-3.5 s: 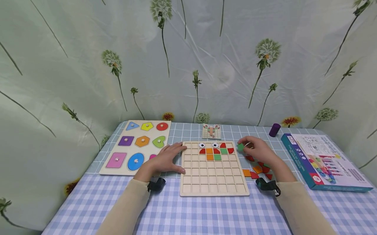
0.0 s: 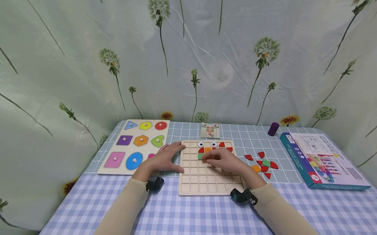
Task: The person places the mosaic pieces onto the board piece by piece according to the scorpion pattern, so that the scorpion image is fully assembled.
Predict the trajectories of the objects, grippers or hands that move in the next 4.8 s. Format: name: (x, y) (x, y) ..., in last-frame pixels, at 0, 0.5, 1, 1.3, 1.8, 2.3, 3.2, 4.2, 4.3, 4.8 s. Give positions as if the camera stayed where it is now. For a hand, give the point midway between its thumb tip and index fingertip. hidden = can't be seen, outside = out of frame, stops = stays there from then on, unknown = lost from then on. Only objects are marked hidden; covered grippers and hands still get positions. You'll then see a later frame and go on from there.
red quarter-circle tile: (249, 157) (249, 157) (249, 157) (249, 157) (249, 157) (249, 157) (248, 157) (237, 151) (237, 151) (230, 151)
right hand: (202, 162) (203, 161) (204, 161) (204, 161) (208, 157) (230, 147) (246, 159) (235, 153) (233, 152) (225, 150)

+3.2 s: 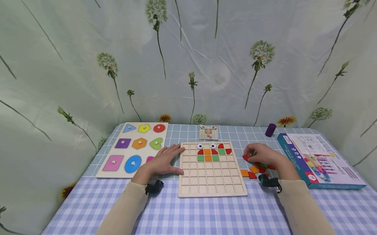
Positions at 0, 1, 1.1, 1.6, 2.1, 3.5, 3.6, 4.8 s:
red quarter-circle tile: (246, 158) (235, 152) (235, 152) (228, 153) (218, 156) (203, 163) stops
right hand: (244, 160) (233, 154) (231, 153) (223, 151) (216, 155) (200, 163) stops

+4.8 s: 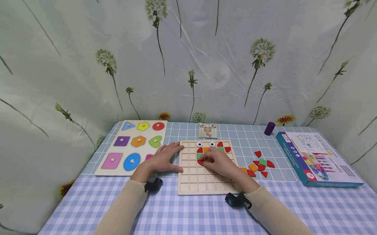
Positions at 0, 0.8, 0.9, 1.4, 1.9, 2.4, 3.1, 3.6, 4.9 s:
orange square tile: (244, 170) (244, 170) (244, 170) (244, 170) (244, 170) (243, 168) (240, 154) (235, 149) (222, 154)
right hand: (199, 163) (215, 154) (219, 153) (232, 155) (240, 166) (239, 167) (236, 156) (231, 149) (218, 154)

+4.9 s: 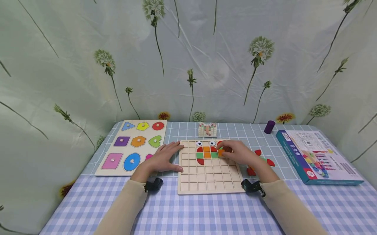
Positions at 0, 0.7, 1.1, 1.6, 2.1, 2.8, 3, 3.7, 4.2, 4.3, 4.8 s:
orange square tile: (221, 153) (211, 158) (209, 160) stops
right hand: (218, 153) (209, 158) (207, 159) (206, 161) (206, 161) (206, 161) (207, 161) (221, 154) (232, 154) (234, 154) (242, 158)

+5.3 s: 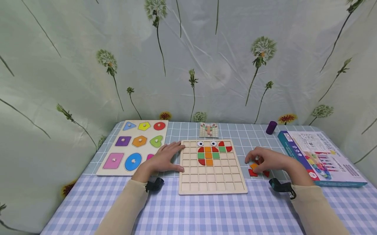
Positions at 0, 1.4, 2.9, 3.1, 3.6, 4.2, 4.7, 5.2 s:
red quarter-circle tile: (253, 173) (243, 157) (227, 154) (225, 156) (220, 160) (218, 161) stops
right hand: (248, 169) (238, 159) (224, 154) (221, 157) (217, 160) stops

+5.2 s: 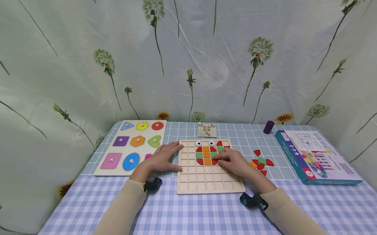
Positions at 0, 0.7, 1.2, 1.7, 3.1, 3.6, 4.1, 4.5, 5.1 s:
red quarter-circle tile: (257, 152) (257, 152) hidden hidden (254, 154) (246, 151) (237, 152) (230, 155) (221, 162)
right hand: (214, 162) (225, 152) (242, 145) (248, 151) (253, 155) (244, 153) (236, 154) (228, 157) (219, 163)

